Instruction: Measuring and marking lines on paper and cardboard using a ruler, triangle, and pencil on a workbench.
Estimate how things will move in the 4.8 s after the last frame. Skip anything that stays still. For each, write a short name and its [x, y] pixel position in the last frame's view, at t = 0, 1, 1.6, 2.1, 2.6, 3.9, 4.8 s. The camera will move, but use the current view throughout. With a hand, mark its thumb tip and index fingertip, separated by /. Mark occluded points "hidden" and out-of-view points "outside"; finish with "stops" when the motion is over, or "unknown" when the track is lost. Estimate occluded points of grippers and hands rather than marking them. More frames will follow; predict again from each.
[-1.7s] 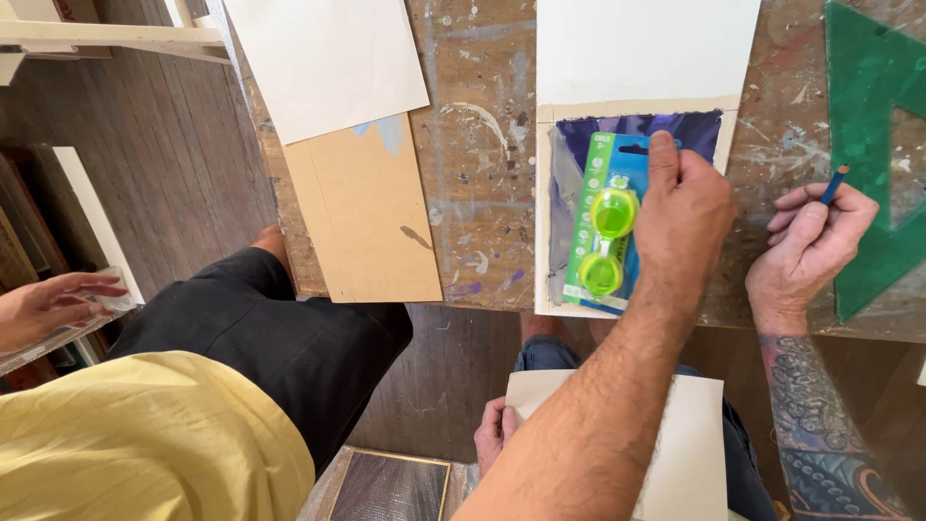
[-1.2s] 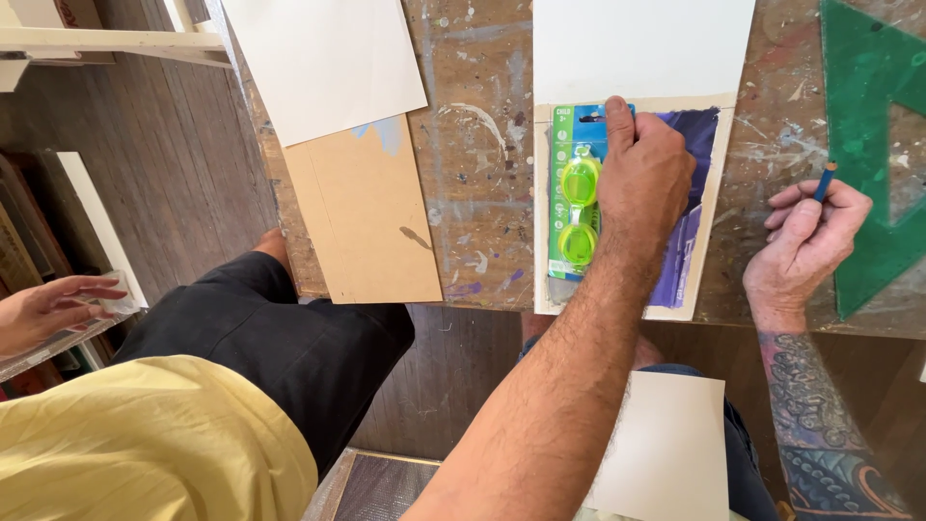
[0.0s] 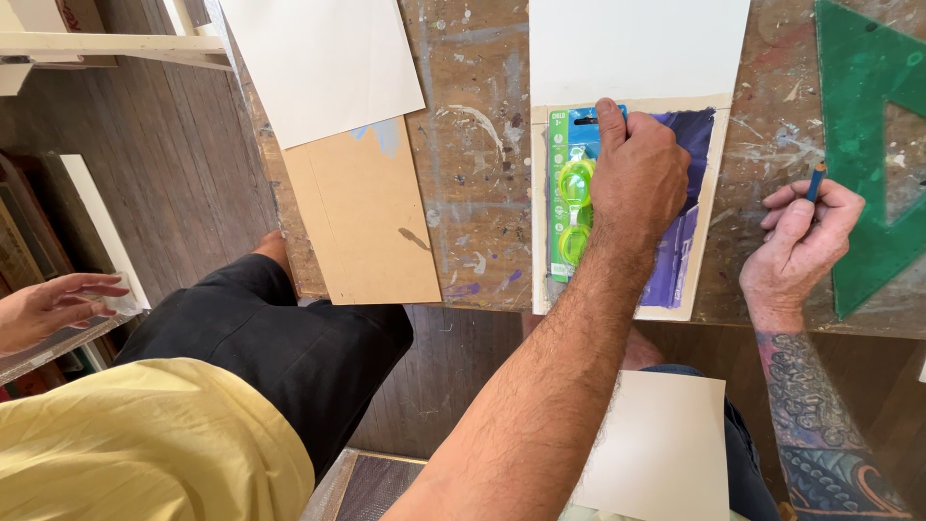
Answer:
cream paper sheet: [648, 446] [661, 455] [672, 416] [764, 402] outside outside hidden
blue pencil: [815, 185] [836, 187] [844, 270] [852, 349] outside outside hidden
left hand: [105, 304]/[124, 280] [403, 199]/[403, 191] [429, 242]/[426, 244] [531, 176]/[592, 137] [488, 234]/[495, 156] [607, 391]/[603, 373] [569, 406]/[566, 382]
right hand: [810, 203]/[804, 193] [831, 202]/[827, 194] [749, 317]/[741, 313] [814, 357]/[790, 335] outside outside unknown

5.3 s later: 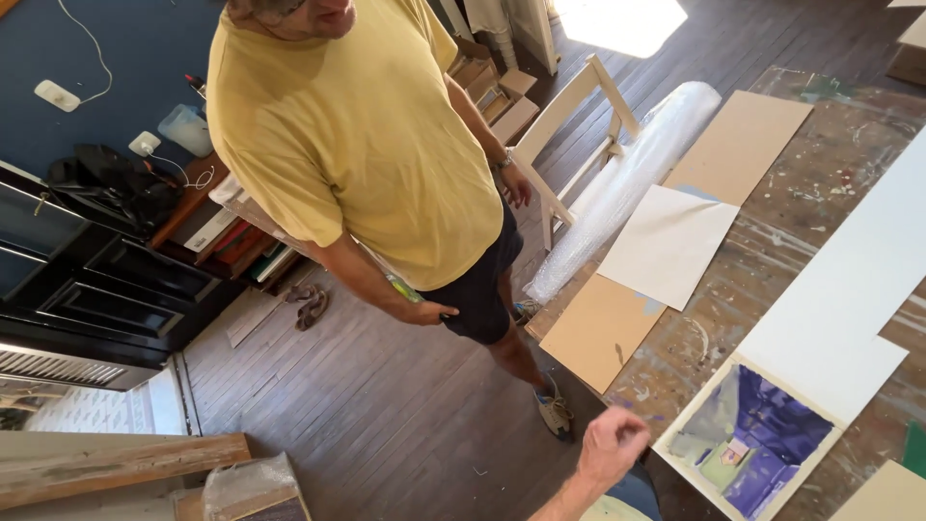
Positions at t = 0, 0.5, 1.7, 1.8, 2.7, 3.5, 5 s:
cream paper sheet: hidden hidden [714, 460] [712, 451] [697, 414] [694, 406] [696, 403]
blue pencil: hidden hidden [801, 448] [816, 467] [890, 493] outside outside
green set square triangle: [916, 449] [916, 449] [916, 449] [916, 449] [916, 449] outside [823, 461]
left hand: [645, 430]/[645, 432] [693, 376]/[698, 369] [674, 383]/[681, 379] [669, 376]/[673, 373] [648, 352]/[646, 344] [650, 349]/[647, 343] [654, 351]/[647, 334]

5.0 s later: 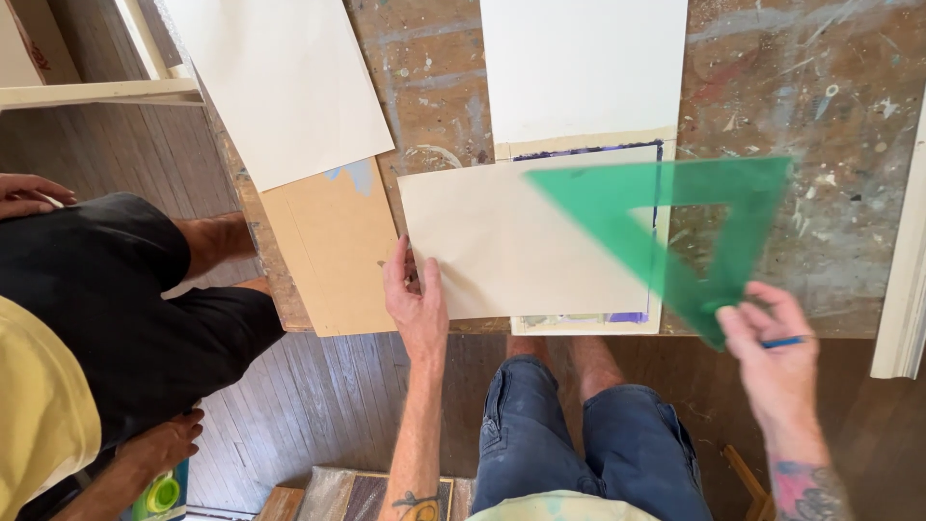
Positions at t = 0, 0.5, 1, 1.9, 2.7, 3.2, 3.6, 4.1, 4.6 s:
blue pencil: [781, 342] [665, 329] [655, 277] [649, 253] stops
green set square triangle: [687, 229] [561, 232] [557, 220] [553, 212] stops
left hand: [428, 263]/[404, 238] [521, 267]/[496, 225] [593, 267]/[557, 202] [591, 253]/[552, 183] stops
right hand: [724, 316]/[745, 287] [628, 311]/[640, 283] [610, 263]/[636, 223] [611, 234]/[630, 196] stops

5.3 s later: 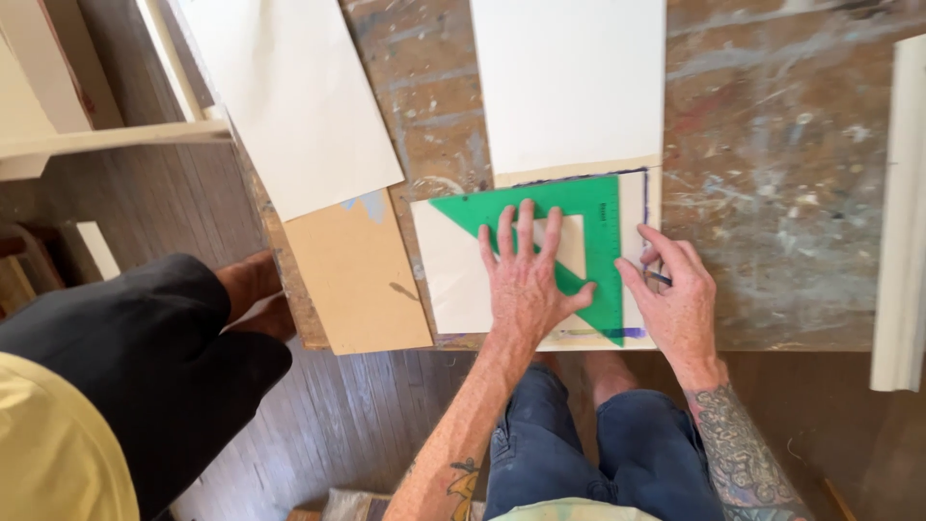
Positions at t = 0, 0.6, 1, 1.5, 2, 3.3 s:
blue pencil: [658, 278] [866, 191] [845, 179] stops
long metal ruler: [903, 217] [903, 217] [903, 217] [875, 211] [891, 216] [663, 291]
left hand: [586, 289]/[558, 210] [591, 290]/[562, 213] [593, 291]/[560, 213] [592, 287]/[552, 214] [597, 289]/[556, 215] [620, 300]/[639, 248]
right hand: [623, 262]/[644, 229] [870, 199]/[896, 176] [889, 211]/outside [880, 336]/outside outside [735, 374]/[747, 348]

